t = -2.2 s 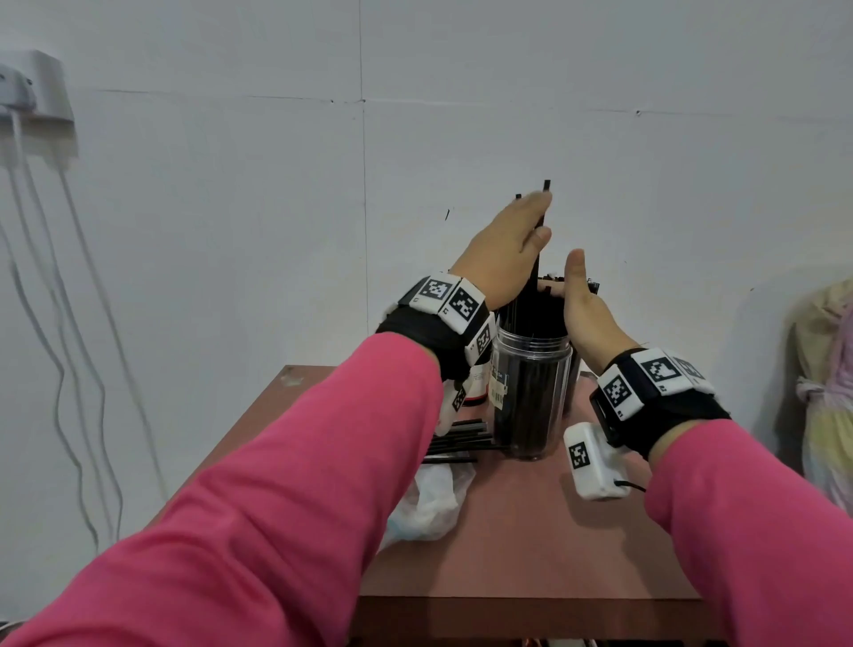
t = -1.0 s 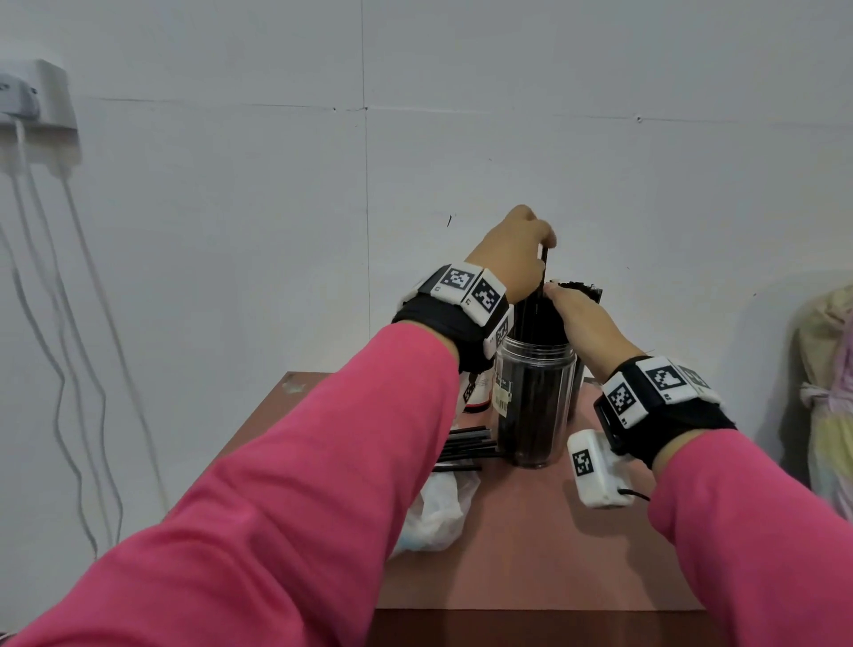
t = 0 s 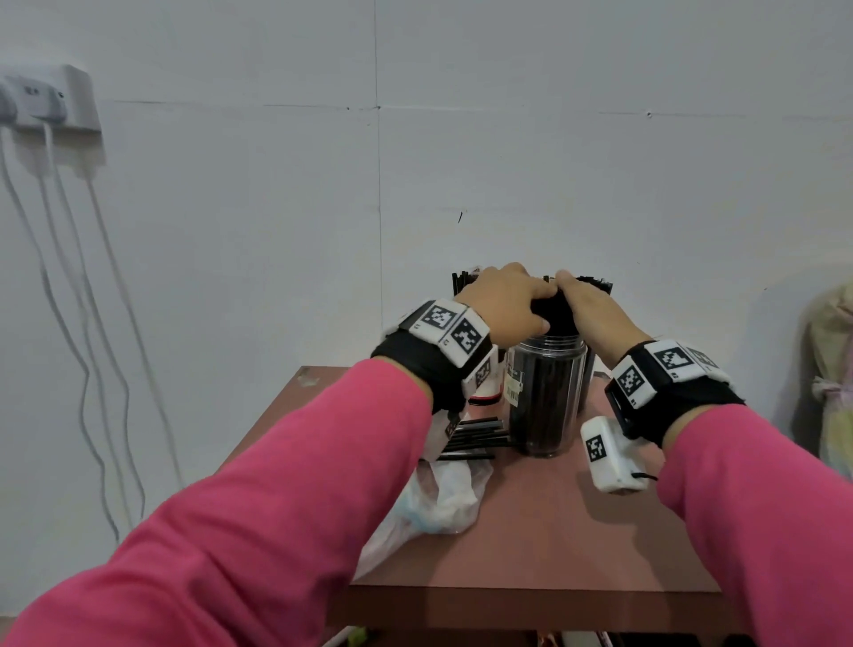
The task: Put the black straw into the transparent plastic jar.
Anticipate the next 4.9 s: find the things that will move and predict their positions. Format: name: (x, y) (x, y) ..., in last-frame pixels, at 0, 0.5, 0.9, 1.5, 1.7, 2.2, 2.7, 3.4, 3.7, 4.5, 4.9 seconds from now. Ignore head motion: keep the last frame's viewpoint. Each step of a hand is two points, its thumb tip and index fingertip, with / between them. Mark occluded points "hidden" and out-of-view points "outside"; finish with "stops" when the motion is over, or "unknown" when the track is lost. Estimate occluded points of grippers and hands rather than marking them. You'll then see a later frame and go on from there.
clear plastic bag with blue edge: (433, 503) (433, 503) (390, 472) (389, 468) (389, 470) (392, 469) (398, 467) (431, 485) stops
bunch of black straws: (473, 434) (473, 434) (473, 434) (473, 434) (473, 434) (446, 443) (452, 436) (483, 407) (491, 381) (457, 254) (502, 234)
left hand: (540, 320)/(558, 286) (433, 420)/(435, 389) (438, 520)/(420, 454) (418, 499)/(416, 482) (419, 500)/(416, 482) (414, 502)/(416, 482) (416, 493)/(416, 477) (430, 412)/(438, 371) (483, 404)/(485, 386) (473, 270)/(475, 266) (511, 255)/(518, 254)
right hand: (558, 274)/(535, 298) (523, 299)/(506, 301) (478, 464)/(468, 461) (457, 468)/(467, 453) (463, 466)/(469, 451) (482, 465)/(480, 449) (502, 456)/(498, 460) (530, 405)/(524, 408) (510, 375)/(497, 379) (534, 284)/(533, 280) (540, 285)/(530, 285)

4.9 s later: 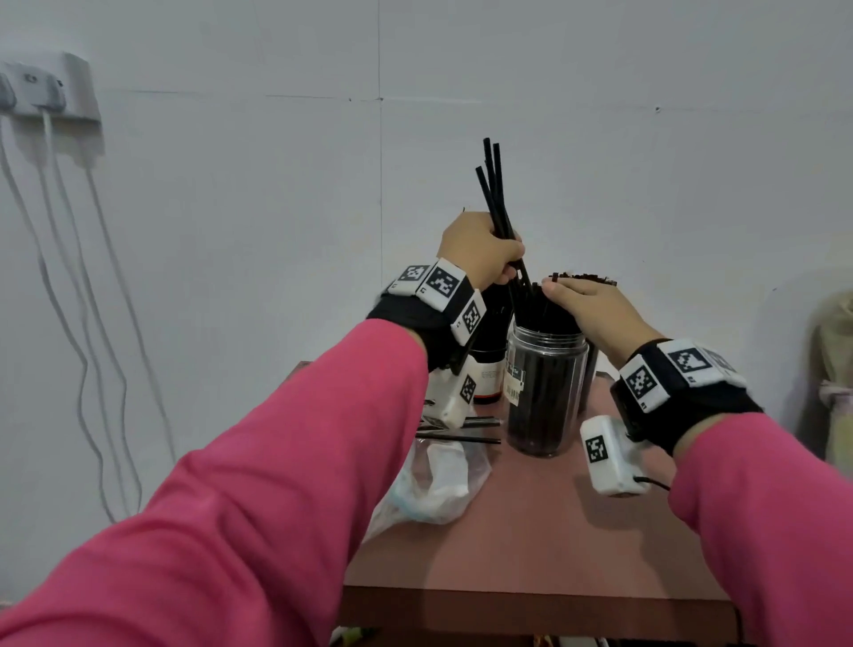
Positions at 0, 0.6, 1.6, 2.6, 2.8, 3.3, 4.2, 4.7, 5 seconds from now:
clear plastic bag with blue edge: (431, 484) (431, 484) (431, 484) (375, 444) (378, 438) (366, 435) (388, 431) (370, 441) (364, 445)
bunch of black straws: (504, 229) (532, 254) (550, 308) hidden hidden hidden hidden hidden hidden
bunch of black straws: (460, 431) (460, 431) (460, 431) (460, 431) (415, 381) (410, 398) (426, 366) (406, 398) (397, 409)
left hand: (513, 250)/(519, 250) (542, 275)/(542, 274) (545, 280)/(558, 270) (383, 386)/(380, 379) (384, 430)/(378, 391) (343, 448)/(380, 399) (352, 434)/(414, 366) (324, 450)/(365, 384) (318, 459)/(362, 401)
right hand: (542, 282)/(532, 281) (550, 276)/(529, 299) (563, 272)/(539, 298) (412, 395)/(408, 383) (413, 427)/(400, 410) (412, 426)/(423, 402) (476, 342)/(484, 353) (456, 401)/(460, 401) (447, 414)/(448, 419)

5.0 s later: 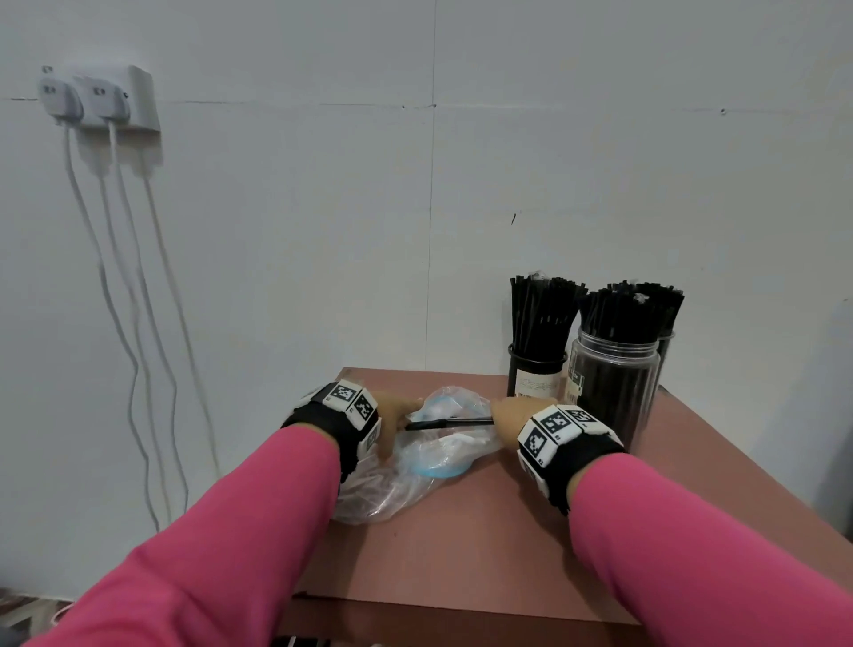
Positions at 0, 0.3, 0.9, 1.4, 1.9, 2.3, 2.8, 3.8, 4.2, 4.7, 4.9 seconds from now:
clear plastic bag with blue edge: (424, 456) (424, 456) (434, 463) (579, 495) stops
bunch of black straws: (464, 422) (468, 419) (514, 380) (521, 369) (506, 337) (474, 367) (545, 396) (527, 246) (547, 238) (570, 262) (578, 272)
left hand: (374, 469)/(412, 409) (378, 466)/(411, 409) (401, 438)/(439, 396) (524, 373)/(514, 364) (506, 349)/(508, 351) (476, 394)/(474, 388) (541, 440)/(542, 430) (540, 273)/(542, 269) (551, 265)/(551, 259) (576, 296)/(574, 284) (580, 307)/(578, 294)
right hand: (506, 426)/(506, 431) (511, 419)/(512, 425) (555, 367)/(563, 374) (537, 327)/(545, 344) (552, 305)/(490, 246) (588, 314)/(615, 283) (601, 313)/(622, 286) (578, 311)/(594, 287) (582, 302)/(585, 293) (591, 292)/(577, 301) (591, 294)/(573, 304)

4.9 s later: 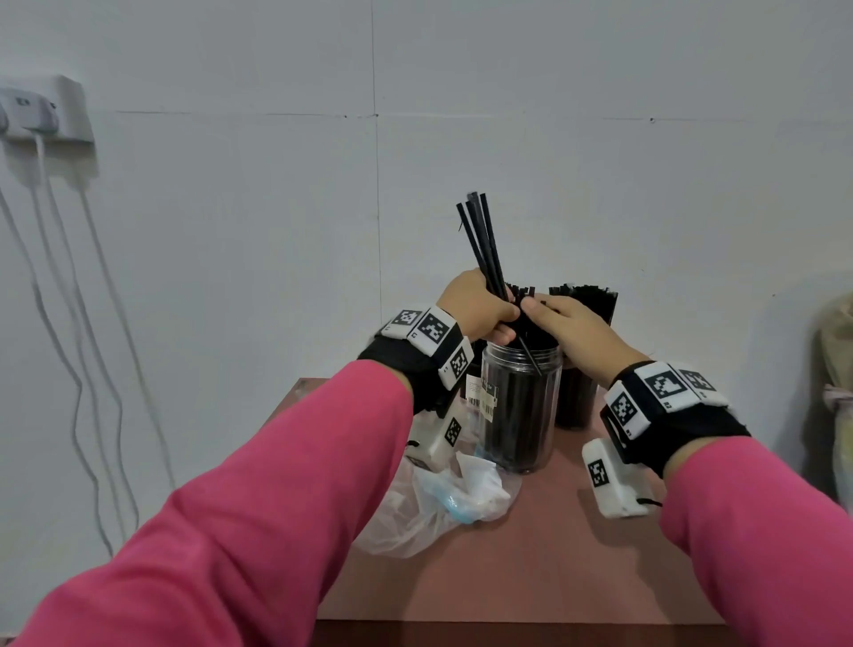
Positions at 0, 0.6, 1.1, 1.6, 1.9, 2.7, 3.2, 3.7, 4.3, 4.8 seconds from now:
bunch of black straws: (496, 280) (485, 276) (498, 278) (524, 274) (527, 312) (512, 337) hidden hidden hidden hidden
left hand: (511, 312)/(508, 300) (507, 281)/(500, 288) (528, 307)/(513, 283) (529, 212)/(521, 162) (537, 279)/(550, 242) (495, 330)/(508, 293) (502, 310)/(503, 311) (500, 323)/(506, 296) (484, 342)/(507, 304) (480, 367)/(495, 303)
right hand: (517, 301)/(504, 310) (508, 328)/(516, 296) (521, 300)/(510, 300) (514, 311)/(519, 293) (505, 347)/(507, 303) (524, 304)/(504, 291) (507, 297)/(518, 259) (512, 298)/(491, 291) (514, 279)/(520, 327) (508, 298)/(497, 298)

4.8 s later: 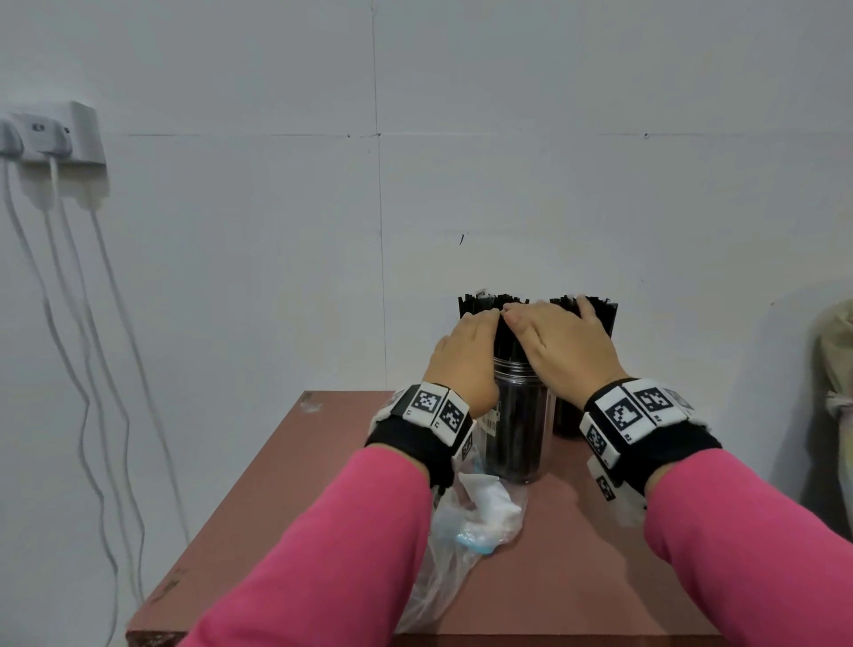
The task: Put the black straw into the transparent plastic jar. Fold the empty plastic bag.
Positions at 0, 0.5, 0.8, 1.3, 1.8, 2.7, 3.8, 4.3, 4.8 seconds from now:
transparent plastic jar: (517, 422) (520, 416) (515, 420) (440, 325) (417, 377) stops
clear plastic bag with blue edge: (461, 534) (414, 556) (409, 539) (381, 495) (372, 490) (361, 514) (407, 485) (413, 467) (386, 502)
left hand: (484, 379)/(497, 315) (462, 462)/(439, 427) (415, 571)/(450, 495) (353, 544)/(415, 475) (352, 548)/(415, 475) (351, 544)/(414, 480) (326, 448)/(319, 468) (334, 428)/(335, 429) (323, 407)/(331, 414)
right hand: (510, 312)/(499, 311) (499, 374)/(528, 306) (501, 380)/(522, 311) (434, 287)/(460, 224) (398, 348)/(416, 295) (413, 492)/(433, 479) (550, 419)/(552, 391) (546, 366)/(546, 387) (487, 447)/(514, 417)

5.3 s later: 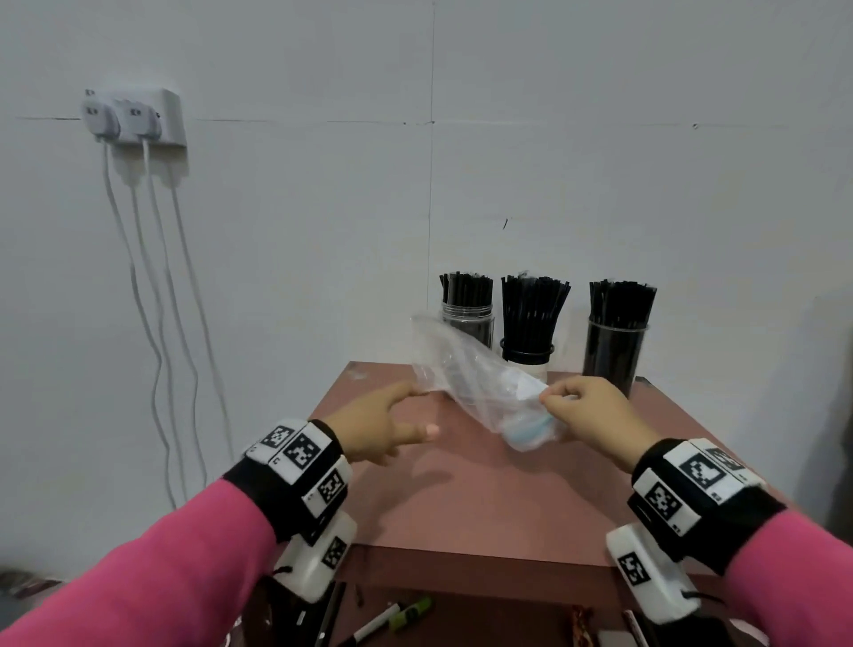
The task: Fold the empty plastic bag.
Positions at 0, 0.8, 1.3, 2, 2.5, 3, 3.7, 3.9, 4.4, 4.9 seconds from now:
clear plastic bag with blue edge: (486, 384) (487, 395) (515, 367) (548, 404) (497, 402) (519, 432) (497, 419) (503, 426) (521, 430) (512, 442)
left hand: (440, 427)/(432, 393) (383, 384)/(362, 368) (462, 383)/(440, 339) (462, 358)/(461, 372) (379, 350)/(389, 368) (488, 459)/(487, 410) (422, 451)/(435, 452) (426, 471)/(422, 466) (415, 411)/(406, 446) (417, 425)/(407, 406)
right hand: (544, 400)/(540, 409) (606, 359)/(597, 368) (553, 371)/(599, 289) (631, 307)/(637, 313) (610, 377)/(612, 343) (626, 350)/(627, 355) (653, 422)/(659, 419) (667, 414)/(678, 417) (655, 346)/(665, 358) (514, 482)/(531, 400)

